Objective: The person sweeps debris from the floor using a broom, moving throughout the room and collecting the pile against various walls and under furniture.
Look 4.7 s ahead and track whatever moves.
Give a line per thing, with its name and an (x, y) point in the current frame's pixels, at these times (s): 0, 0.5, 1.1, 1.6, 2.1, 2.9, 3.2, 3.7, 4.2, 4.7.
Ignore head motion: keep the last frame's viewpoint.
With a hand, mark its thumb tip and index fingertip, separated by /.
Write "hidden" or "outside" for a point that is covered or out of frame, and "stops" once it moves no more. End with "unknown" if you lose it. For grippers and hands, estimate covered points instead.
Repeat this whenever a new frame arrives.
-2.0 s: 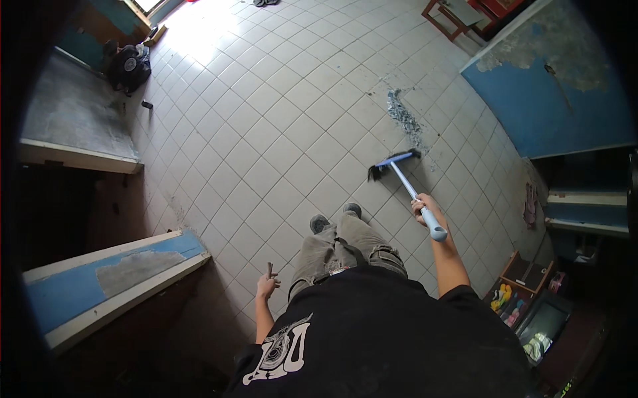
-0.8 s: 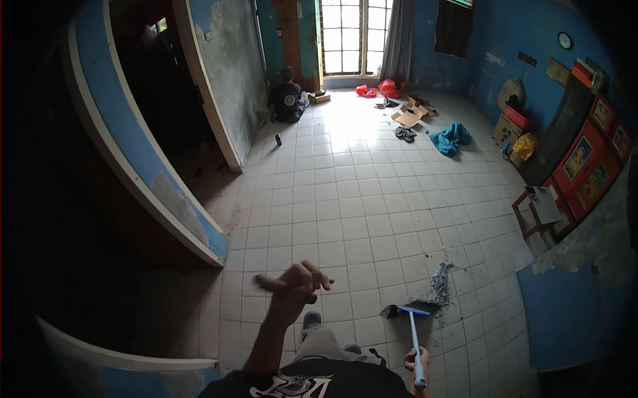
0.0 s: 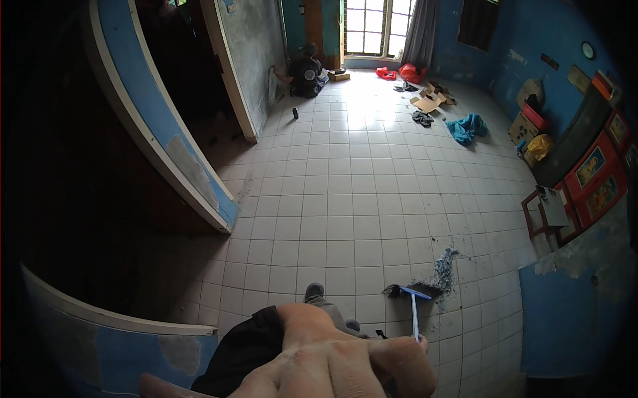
blue broom with black bristles: (415, 316) (415, 316) (421, 321) (408, 333) (363, 316) (356, 320) (391, 320) (324, 302) (374, 306) (435, 301)
small brown stick-shaped tool: (167, 388) (180, 397) (289, 279) (297, 301) (260, 295) (262, 283) (271, 284) (260, 289) (265, 290) (333, 262)
left hand: outside outside (340, 285)/(332, 259) (301, 305)/(306, 295) (261, 299)/(268, 291) (264, 288)/(272, 283) (270, 289)/(278, 285) (262, 294)/(271, 290) (265, 295)/(273, 292) (332, 267)/(340, 266)
right hand: (420, 334)/(417, 338) (419, 331)/(416, 336) (426, 339)/(421, 340) (417, 370)/(413, 366) (374, 341)/(375, 336) (369, 345)/(372, 340) (391, 341)/(389, 343) (342, 318)/(339, 316) (389, 320)/(386, 319) (437, 320)/(434, 319)

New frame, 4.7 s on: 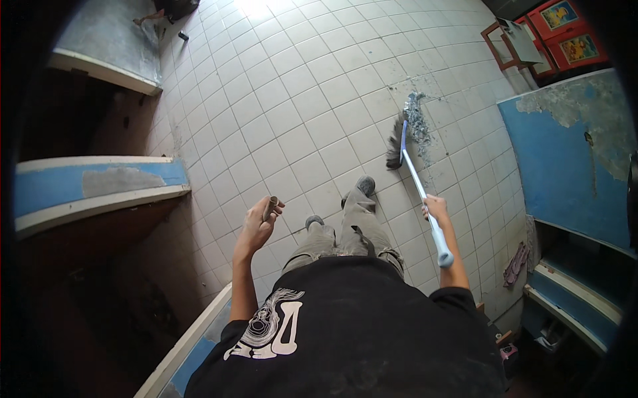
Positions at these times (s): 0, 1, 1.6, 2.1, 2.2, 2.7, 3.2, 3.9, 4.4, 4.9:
blue broom with black bristles: (415, 178) (424, 156) (398, 81) (357, 12) (361, 12) (403, 63) (400, 38) (392, 7) outside (403, 20)
small brown stick-shaped tool: (269, 208) (304, 122) (270, 41) (261, 28) (258, 22) outside outside outside outside outside
left hand: (271, 216)/(279, 207) (301, 131)/(309, 125) (268, 46)/(275, 45) (261, 32)/(268, 31) (259, 26)/(266, 26) outside outside outside outside outside
right hand: (424, 200)/(421, 200) (444, 182)/(440, 182) (431, 105)/(428, 107) (372, 21)/(369, 24) (373, 22)/(371, 25) (414, 78)/(409, 81) (406, 52)/(405, 59) (394, 13)/(391, 15) outside (402, 27)/(399, 28)

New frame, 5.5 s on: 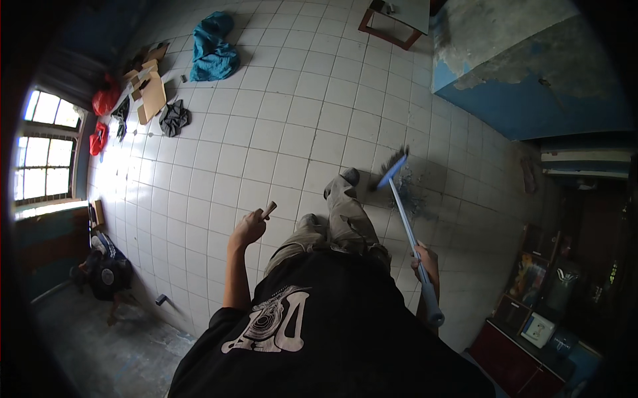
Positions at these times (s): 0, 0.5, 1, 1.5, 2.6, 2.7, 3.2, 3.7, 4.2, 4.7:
blue broom with black bristles: (404, 216) (387, 102) (420, 169) (439, 161) (433, 161) (438, 166) (445, 87) (380, 22) (421, 97) (461, 98)
small brown stick-shaped tool: (268, 210) (263, 163) (303, 119) (350, 74) (328, 41) (338, 40) (352, 44) (295, 3) outside (398, 19)
left hand: (260, 220)/(265, 217) (262, 175)/(266, 173) (298, 125)/(301, 126) (341, 74)/(350, 74) (322, 42)/(325, 46) (331, 40)/(334, 45) (343, 44)/(352, 42) (292, 6)/(301, 5) outside (392, 15)/(395, 21)
right hand: (419, 244)/(416, 240) (399, 121)/(396, 123) (425, 195)/(423, 200) (448, 187)/(443, 184) (436, 172)/(434, 171) (442, 176)/(439, 177) (461, 106)/(457, 111) (386, 32)/(385, 34) (424, 108)/(420, 109) (463, 114)/(460, 115)

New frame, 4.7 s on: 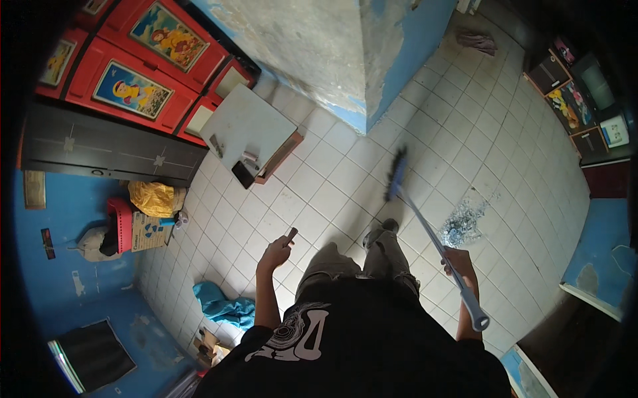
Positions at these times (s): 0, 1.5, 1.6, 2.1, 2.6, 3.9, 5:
blue broom with black bristles: (424, 223) (348, 150) (368, 166) (341, 158) (370, 184) (416, 117) (409, 132)
small brown stick-shaped tool: (290, 236) (264, 150) (266, 151) (271, 149) (278, 154) (276, 144) (266, 157)
left hand: (286, 248)/(291, 238) (257, 157)/(263, 158) (259, 158)/(264, 159) (263, 154)/(268, 156) (268, 159)/(278, 152) (271, 150)/(275, 151) (261, 163)/(267, 163)
right hand: (445, 251)/(444, 255) (366, 172)/(363, 177) (380, 192)/(377, 197) (363, 187)/(359, 190) (384, 225)/(381, 229) (421, 149)/(418, 151) (407, 173)/(410, 172)

